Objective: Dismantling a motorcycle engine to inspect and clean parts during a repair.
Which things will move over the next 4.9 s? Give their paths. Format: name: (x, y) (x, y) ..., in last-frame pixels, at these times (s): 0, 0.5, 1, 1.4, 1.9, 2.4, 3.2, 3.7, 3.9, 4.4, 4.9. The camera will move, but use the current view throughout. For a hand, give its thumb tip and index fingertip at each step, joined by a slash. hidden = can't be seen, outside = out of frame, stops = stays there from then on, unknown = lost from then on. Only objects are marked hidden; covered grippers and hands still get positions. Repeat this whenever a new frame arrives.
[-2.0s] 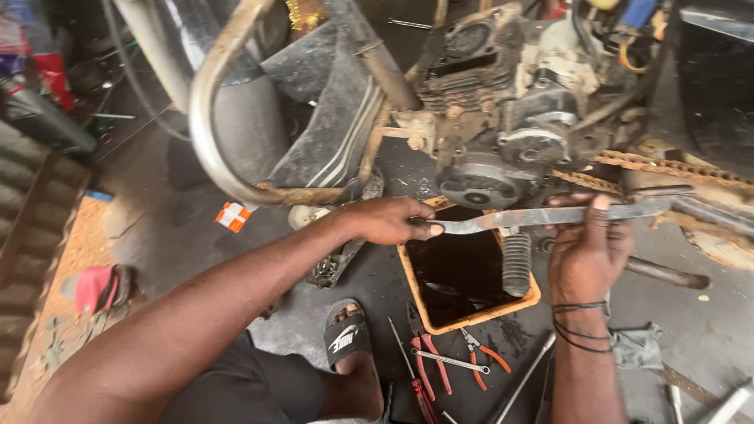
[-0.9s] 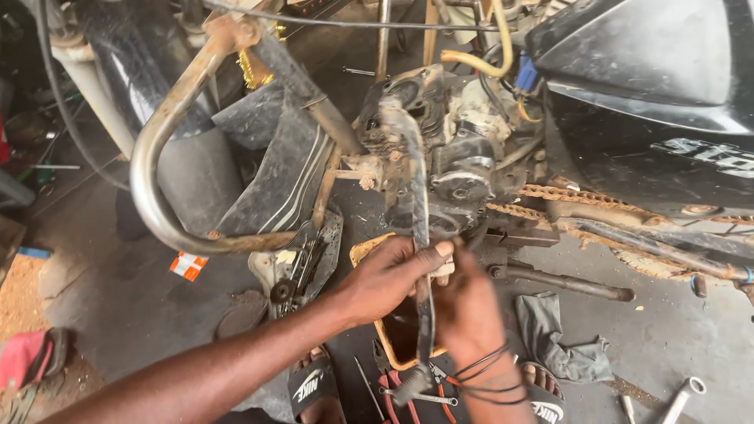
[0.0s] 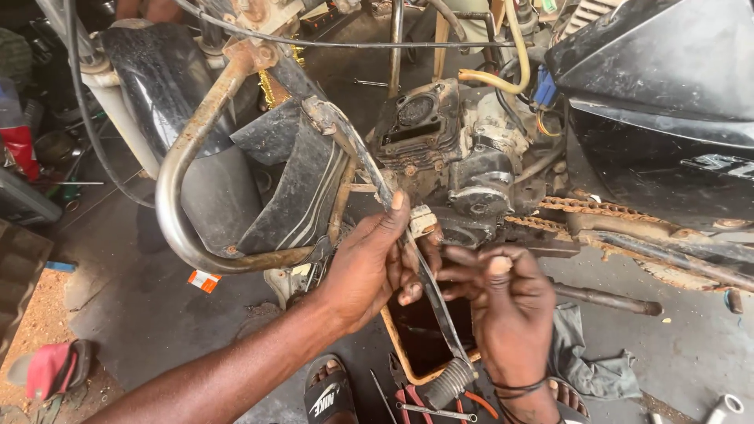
metal gear shift lever: (403, 230) (428, 247) (429, 251) (428, 251) (417, 239) (381, 268) (389, 278) (383, 274) (381, 274) (380, 265) (385, 282)
left hand: (393, 197)/(432, 243) (437, 235)/(454, 258) (435, 240)/(457, 264) (437, 244)/(450, 255) (459, 262)/(471, 265) (465, 283)/(470, 253) (471, 286)/(469, 257) (469, 281)/(466, 256) (471, 281)/(470, 257) (467, 278)/(462, 263) (468, 281)/(463, 254)
right hand: (487, 263)/(479, 254) (486, 276)/(498, 240) (466, 288)/(489, 277) (465, 289)/(490, 278) (470, 282)/(481, 267) (482, 275)/(483, 253) (489, 267)/(481, 266) (495, 256)/(481, 265) (488, 263)/(476, 261) (484, 263)/(476, 255) (479, 260)/(468, 260)

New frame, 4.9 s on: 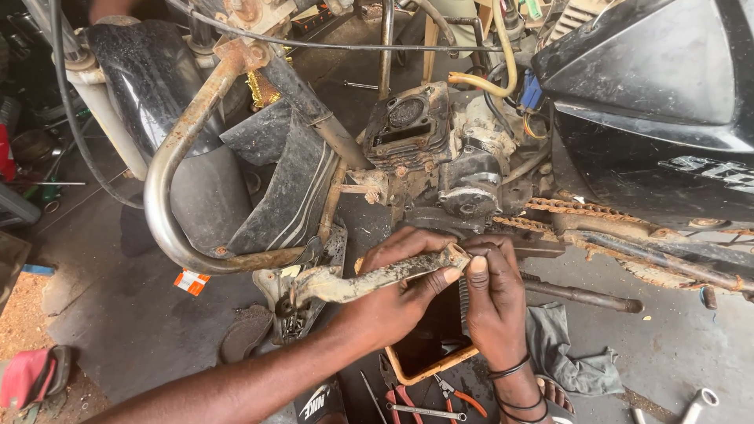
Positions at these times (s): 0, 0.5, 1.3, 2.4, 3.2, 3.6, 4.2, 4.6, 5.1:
metal gear shift lever: (377, 278) (385, 295) (401, 305) (387, 290) (386, 286) (399, 308) (398, 303) (380, 270) (383, 279)
left hand: (458, 277)/(454, 250) (463, 284)/(451, 262) (471, 287)/(459, 264) (461, 282)/(450, 264) (465, 282)/(455, 261) (472, 296)/(465, 269) (473, 295)/(464, 273) (463, 279)/(454, 264) (464, 287)/(452, 272)
right hand: (469, 257)/(459, 256) (474, 263)/(472, 252) (500, 261)/(475, 263) (484, 258)/(465, 258) (470, 264)/(459, 263) (498, 268)/(469, 273) (492, 276)/(473, 272) (479, 269)/(466, 265) (490, 262)/(466, 272)

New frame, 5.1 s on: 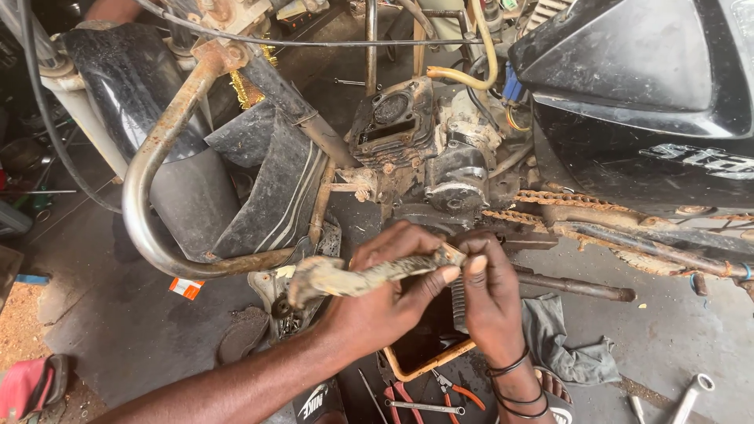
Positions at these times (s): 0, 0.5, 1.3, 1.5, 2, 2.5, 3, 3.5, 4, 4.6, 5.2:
metal gear shift lever: (372, 276) (392, 291) (367, 242) (368, 256) (372, 263) (376, 269) (367, 260) (376, 285) (378, 278) (395, 276) outside
left hand: (453, 280)/(441, 265) (458, 288)/(451, 275) (445, 262)/(434, 251) (451, 275)/(443, 261) (455, 273)/(444, 255) (454, 281)/(451, 266) (450, 276)/(446, 254) (458, 280)/(446, 263) (462, 275)/(453, 257) (430, 236)/(441, 204) outside
right hand: (480, 254)/(457, 266) (495, 249)/(463, 265) (460, 249)/(457, 254) (465, 255)/(455, 260) (470, 251)/(466, 256) (482, 245)/(463, 260) (471, 255)/(458, 265) (480, 256)/(463, 258) (475, 251)/(461, 255) (520, 246)/(486, 243) (480, 260)/(475, 261)

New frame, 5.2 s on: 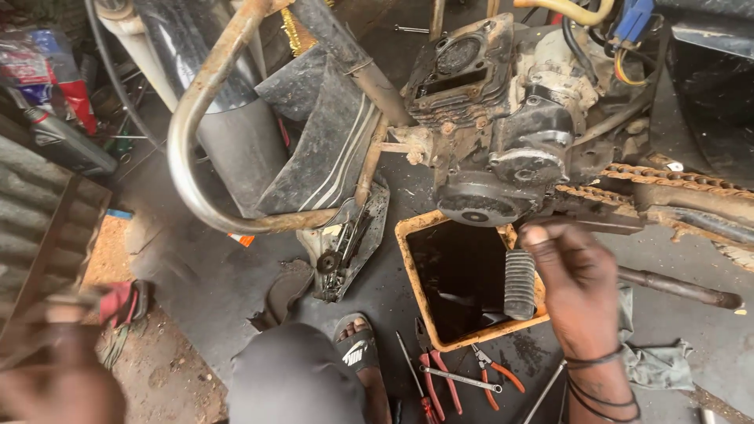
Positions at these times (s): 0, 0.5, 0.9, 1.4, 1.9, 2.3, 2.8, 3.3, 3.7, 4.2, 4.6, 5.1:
left hand: (65, 314)/(59, 301) (323, 289)/(315, 277) (338, 264)/(330, 254) (348, 274)/(348, 262) (364, 303)/(374, 279) (424, 208)/(420, 180) (440, 171)/(431, 170) (440, 169)/(434, 168) (441, 163)/(435, 160) (441, 158)/(432, 163) (430, 131)/(394, 135) (410, 106)/(397, 115)
right hand: (540, 236)/(533, 236) (495, 242)/(504, 244) (502, 246)/(506, 248) (492, 240)/(498, 241) (500, 247)/(506, 255) (544, 247)/(556, 235) (577, 227)/(590, 211) (584, 187)/(611, 169) (587, 172)/(600, 173) (591, 171)/(601, 172) (603, 205)/(603, 192) (740, 213)/(734, 218)

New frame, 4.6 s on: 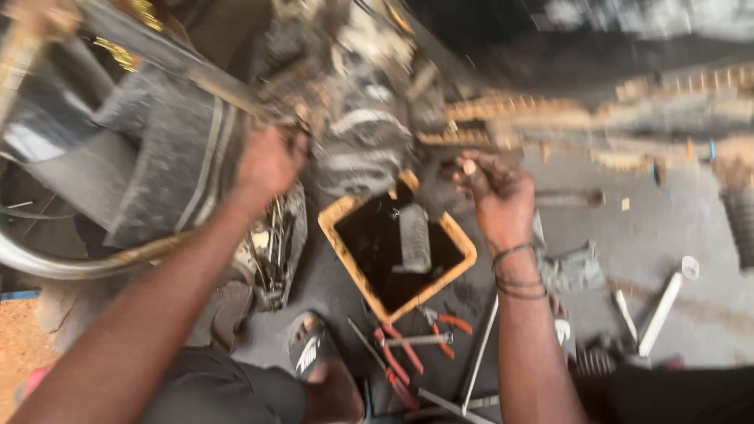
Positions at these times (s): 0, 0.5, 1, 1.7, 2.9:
left hand: (306, 135)/(277, 146) (275, 116)/(267, 127) (242, 148)/(236, 138) (219, 154)/(220, 144) (301, 185)/(294, 181)
right hand: (466, 168)/(466, 155) (576, 147)/(572, 152) (576, 172)/(572, 183) (574, 186)/(570, 188) (393, 231)/(392, 199)

